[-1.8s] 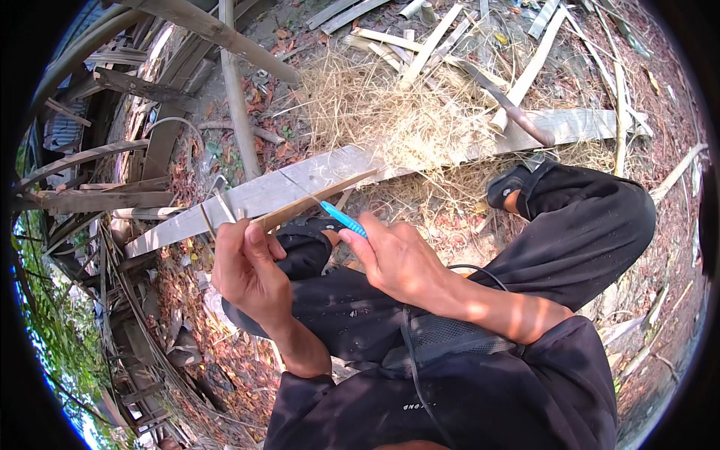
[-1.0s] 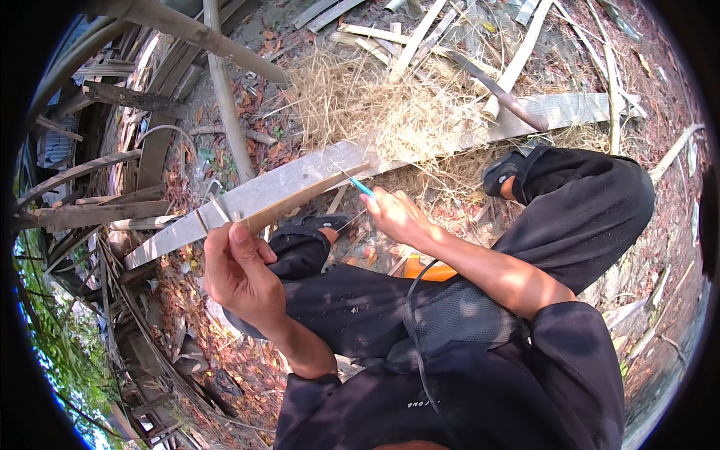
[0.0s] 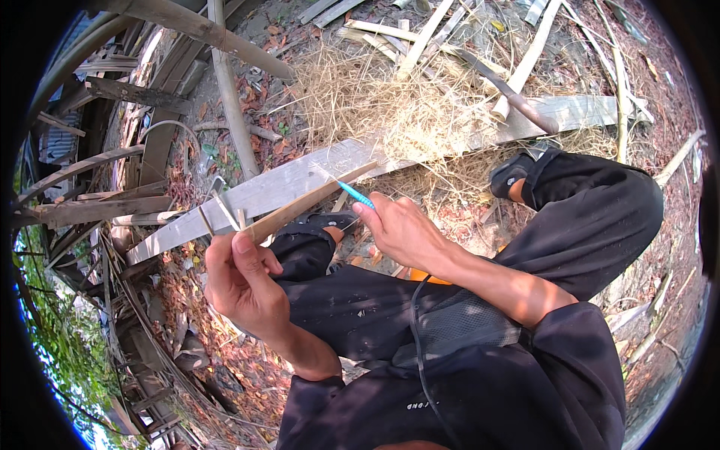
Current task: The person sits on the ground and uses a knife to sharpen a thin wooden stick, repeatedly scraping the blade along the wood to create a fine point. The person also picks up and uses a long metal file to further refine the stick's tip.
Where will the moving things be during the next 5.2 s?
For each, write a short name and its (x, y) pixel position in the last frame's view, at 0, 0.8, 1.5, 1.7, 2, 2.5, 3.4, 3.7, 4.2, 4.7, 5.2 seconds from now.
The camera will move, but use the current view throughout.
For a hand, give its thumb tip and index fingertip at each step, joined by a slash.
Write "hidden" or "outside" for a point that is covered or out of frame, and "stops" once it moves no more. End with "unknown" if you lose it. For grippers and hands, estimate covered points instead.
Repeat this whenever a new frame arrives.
blue-handled utility knife: (350, 190) (341, 195) (342, 188) (357, 193) (360, 192) (349, 183) (346, 188) (397, 195) (368, 181) (388, 171) (393, 169)
left hand: (237, 235)/(246, 233) (242, 226)/(255, 233) (223, 225)/(234, 223) (230, 224)/(243, 227) (235, 221)/(246, 220) (238, 223)/(247, 226) (236, 220)/(246, 224) (251, 213)/(256, 217) (234, 228)/(242, 220) (242, 221)/(250, 220) (217, 230)/(225, 225)
right hand: (361, 206)/(376, 216) (361, 213)/(371, 226) (365, 203)/(380, 219) (371, 204)/(389, 218) (372, 207)/(390, 214) (362, 198)/(379, 211) (357, 201)/(378, 215) (395, 209)/(410, 204) (380, 192)/(394, 202) (393, 180)/(402, 190) (396, 178)/(407, 182)

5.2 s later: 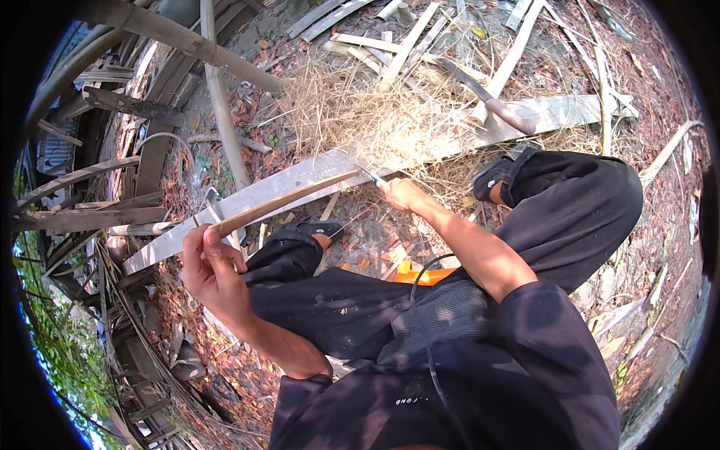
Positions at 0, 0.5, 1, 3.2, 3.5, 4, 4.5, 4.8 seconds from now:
thin bamboo stick: (285, 200) (281, 202) (281, 206) (295, 249) (293, 248) (292, 260) (303, 254) (302, 252)
blue-handled utility knife: (376, 178) (371, 179) (374, 175) (370, 185) (373, 182) (331, 195) (362, 228) (353, 270)
left hand: (208, 232)/(215, 228) (200, 239)/(212, 244) (194, 247)/(205, 248) (243, 320)/(251, 319) (241, 320)/(252, 323) (265, 321)/(262, 308) (305, 317)/(296, 311) (307, 317)/(299, 312)
right hand: (378, 186)/(390, 190) (374, 189)/(383, 196) (378, 185)/(384, 191) (377, 191)/(391, 197) (381, 189)/(394, 196) (340, 206)/(355, 203) (365, 234)/(391, 240) (352, 270)/(378, 270)

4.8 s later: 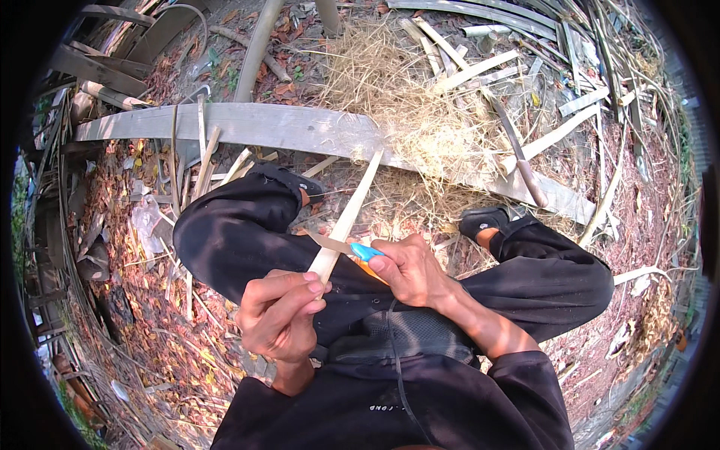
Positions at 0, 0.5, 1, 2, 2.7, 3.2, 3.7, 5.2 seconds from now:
thin bamboo stick: (350, 213) (340, 216) (346, 213) (337, 207) (347, 208) (336, 211) (331, 201) (327, 199)
blue-handled utility knife: (360, 251) (378, 205) (394, 200) (368, 221) (345, 252) (366, 208) (351, 202) (375, 163)
left hand: (323, 294)/(313, 284) (301, 277)/(297, 269) (303, 282)/(295, 269) (306, 272)/(288, 274) (293, 272)/(280, 268) (280, 273)/(265, 267) (260, 264)/(252, 263) (236, 268)/(235, 263)
right hand: (367, 251)/(381, 260) (382, 217)/(393, 235) (391, 206)/(406, 236) (367, 243)/(382, 266) (352, 253)/(371, 269) (370, 219)/(384, 250) (351, 215)/(371, 241) (381, 172)/(397, 206)

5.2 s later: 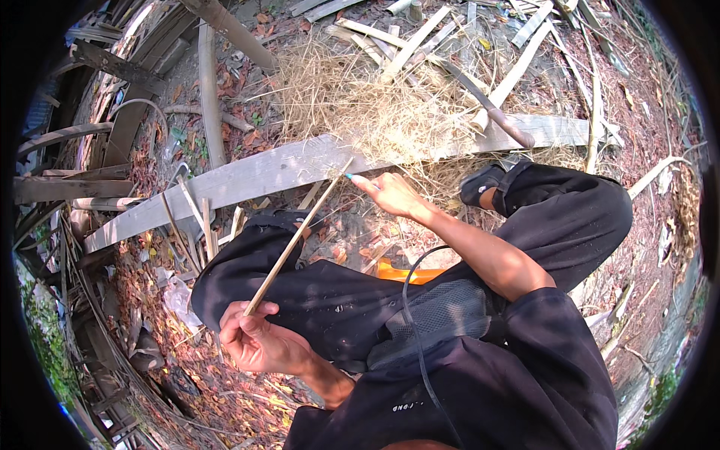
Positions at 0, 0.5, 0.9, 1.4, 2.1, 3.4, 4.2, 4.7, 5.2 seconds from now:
blue-handled utility knife: (349, 175) (362, 170) (361, 164) (301, 215) (407, 207) (356, 186) (367, 177) (376, 171) (373, 178)
left hand: (241, 320)/(242, 316) (239, 312)/(242, 311) (237, 318)/(241, 317) (261, 305)/(253, 300) (253, 290)/(252, 287) (245, 300)/(240, 289) (222, 305)/(231, 298) (225, 307)/(227, 296) (224, 307)/(232, 302)
right hand: (357, 182)/(388, 206) (362, 173)/(387, 196) (363, 169)/(382, 183) (312, 217)/(357, 247) (394, 207)/(419, 232) (355, 195)/(385, 224) (367, 181)/(391, 207) (372, 174)/(394, 199) (369, 181)/(395, 207)

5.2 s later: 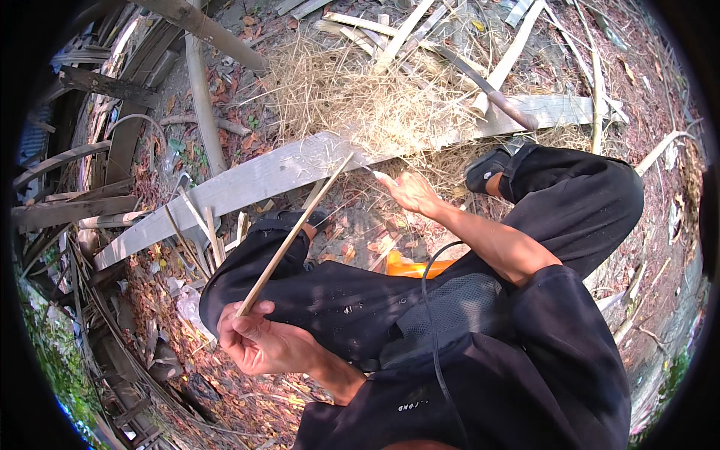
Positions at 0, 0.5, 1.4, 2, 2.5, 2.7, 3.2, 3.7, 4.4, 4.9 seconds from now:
thin bamboo stick: (295, 231) (289, 233) (290, 228) (296, 224) (300, 217) (297, 218) (289, 224) (288, 221) (286, 218) (278, 224)
blue-handled utility knife: (374, 172) (348, 178) (349, 185) (343, 177) (370, 174) (375, 174) (365, 164) (363, 158) (378, 163) (349, 159)
left hand: (228, 320)/(237, 314) (231, 325)/(233, 312) (229, 306)/(238, 277) (234, 280)/(237, 260) (229, 285)/(233, 260) (224, 294)/(230, 268) (222, 303)/(229, 276) (213, 297)/(221, 276) (209, 296)/(217, 274) (207, 293)/(212, 278)
right hand: (370, 175)/(399, 199) (356, 182)/(388, 206) (359, 195)/(373, 193) (355, 188)/(369, 185) (377, 186)/(389, 184) (383, 185)/(394, 183) (369, 176)/(379, 174) (368, 167)/(376, 172) (376, 174)/(387, 175) (354, 172)/(365, 179)

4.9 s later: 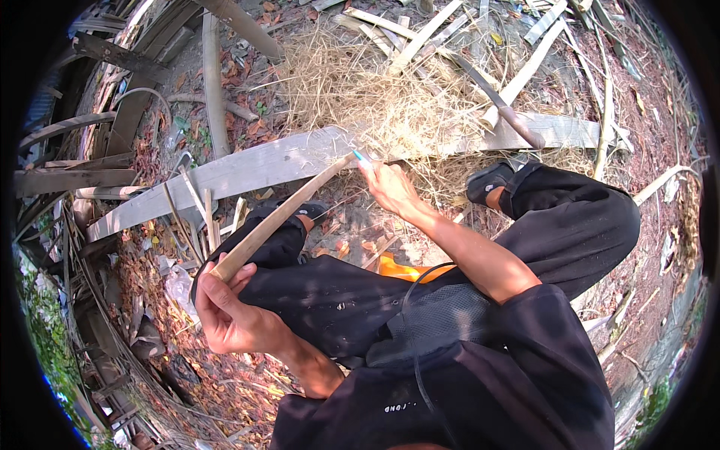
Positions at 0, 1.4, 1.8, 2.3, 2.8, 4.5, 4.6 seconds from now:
thin bamboo stick: (283, 213) (301, 201) (305, 208) (308, 202) (300, 201) (301, 215) (299, 217)
blue-handled utility knife: (358, 156) (354, 172) (358, 172) (367, 162) (373, 165) (301, 246) (347, 208)
left hand: (204, 276)/(211, 260) (219, 261)/(219, 251) (218, 259)/(217, 249) (228, 258)/(226, 243) (211, 264)/(212, 256) (238, 266)/(242, 277) (239, 271)/(241, 281)
right hand: (361, 170)/(371, 178) (359, 183)/(371, 187) (365, 181)/(378, 186) (368, 175)/(380, 178) (376, 173)/(387, 176) (328, 266)/(342, 253) (353, 226)/(368, 221)

